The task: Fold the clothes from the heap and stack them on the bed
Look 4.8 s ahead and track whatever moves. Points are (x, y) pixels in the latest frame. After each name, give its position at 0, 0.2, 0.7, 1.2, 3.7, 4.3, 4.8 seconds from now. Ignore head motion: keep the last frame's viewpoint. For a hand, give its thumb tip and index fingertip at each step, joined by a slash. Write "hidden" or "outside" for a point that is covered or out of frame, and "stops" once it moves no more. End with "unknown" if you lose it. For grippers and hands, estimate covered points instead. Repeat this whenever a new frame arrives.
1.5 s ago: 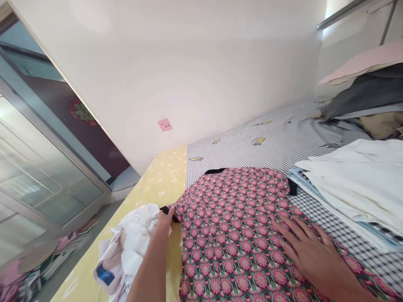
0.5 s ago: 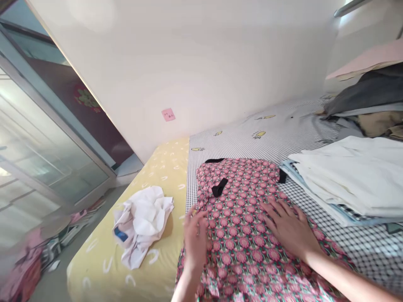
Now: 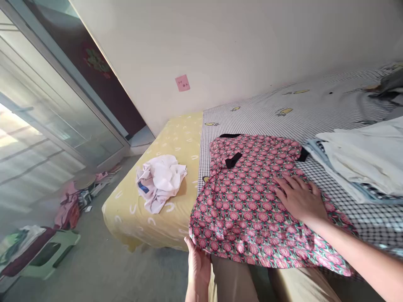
pink floral shirt with black trim: (255, 201) (256, 201) (258, 204) (258, 201) (263, 197) (264, 201) (261, 199)
left hand: (186, 235)/(198, 230) (190, 237)/(197, 228) (210, 244)/(210, 246) (234, 265)/(241, 257) unknown
right hand: (278, 187)/(275, 178) (278, 187)/(275, 178) (277, 187)/(276, 178) (277, 187)/(275, 177) (242, 168)/(242, 161) (251, 242)/(252, 235) (243, 252)/(244, 236)

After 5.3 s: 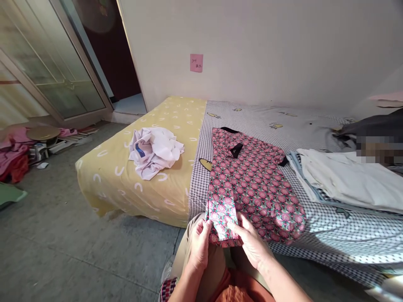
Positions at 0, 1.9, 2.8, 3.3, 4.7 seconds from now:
pink floral shirt with black trim: (251, 183) (247, 178) (247, 169) (245, 167) (245, 180)
left hand: (210, 220)/(212, 226) (209, 193)/(217, 176) (220, 165)/(218, 157) (221, 166)/(216, 159) (218, 170)/(217, 161)
right hand: (228, 220)/(226, 212) (241, 181)/(236, 172) (238, 160)/(232, 154) (208, 145)/(210, 138) (252, 210)/(254, 195)

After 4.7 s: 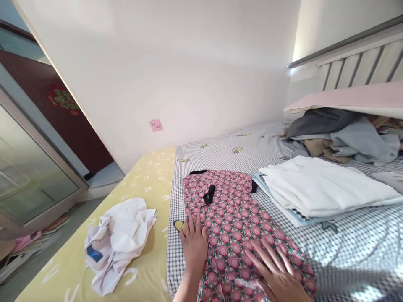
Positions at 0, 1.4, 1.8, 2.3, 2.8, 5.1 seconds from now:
pink floral shirt with black trim: (232, 231) (232, 237) (231, 235) (233, 236) (230, 238) (219, 244)
left hand: (201, 228)/(198, 216) outside outside outside outside outside
right hand: (256, 273)/(246, 251) (314, 279)/(307, 266) (326, 283)/(317, 275) (330, 286)/(323, 279) (320, 284)/(321, 286) (275, 249)/(272, 246)

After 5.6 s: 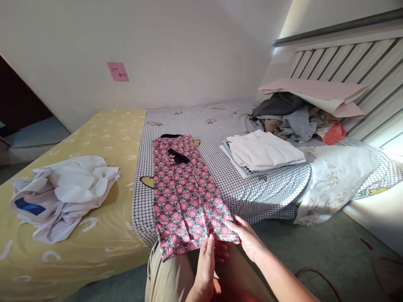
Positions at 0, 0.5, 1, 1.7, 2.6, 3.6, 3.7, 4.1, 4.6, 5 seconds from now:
pink floral shirt with black trim: (186, 195) (185, 191) (186, 191) (186, 194) (179, 185) (181, 172) (182, 171) (178, 172) (178, 171) (181, 177)
left hand: (212, 232)/(221, 243) (211, 235)/(214, 246) (210, 237)/(214, 247) (209, 237)/(213, 246) (183, 193)/(190, 197) (174, 160)/(174, 164) (177, 155)/(178, 158) (190, 158)/(187, 152) (185, 153)/(180, 148) (184, 168)/(180, 161)
right hand: (225, 220)/(224, 219) (229, 230)/(235, 234) (230, 230)/(237, 235) (238, 222)/(245, 232) (188, 178)/(191, 170) (187, 179)/(188, 170) stops

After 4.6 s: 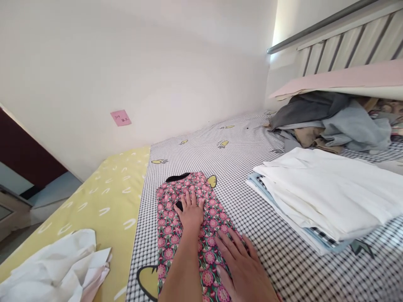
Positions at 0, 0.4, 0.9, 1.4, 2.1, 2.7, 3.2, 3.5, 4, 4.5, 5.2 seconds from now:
pink floral shirt with black trim: (196, 237) (202, 252) (216, 298) outside outside outside outside outside outside (200, 266) (203, 262)
left hand: (200, 200)/(193, 192) (204, 231)/(196, 216) outside/(208, 276) outside outside outside outside unknown
right hand: (217, 264)/(210, 238) (216, 260)/(211, 239) (227, 281)/(212, 255) outside outside outside outside outside outside (261, 267)/(256, 273) (216, 288)/(203, 272)

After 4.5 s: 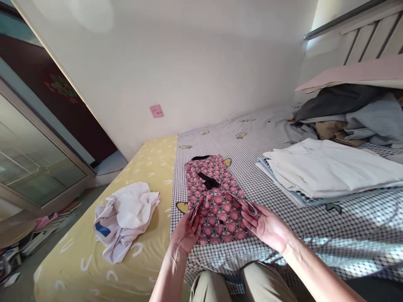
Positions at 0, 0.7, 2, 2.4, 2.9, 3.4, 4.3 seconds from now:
left hand: (190, 211)/(190, 212) (214, 211)/(218, 214) (199, 203)/(199, 194) (188, 200)/(192, 195) (181, 234)/(185, 231) (186, 242)/(190, 238) (192, 236)/(198, 241)
right hand: (252, 204)/(249, 206) (223, 211)/(216, 205) (219, 213)/(215, 201) stops

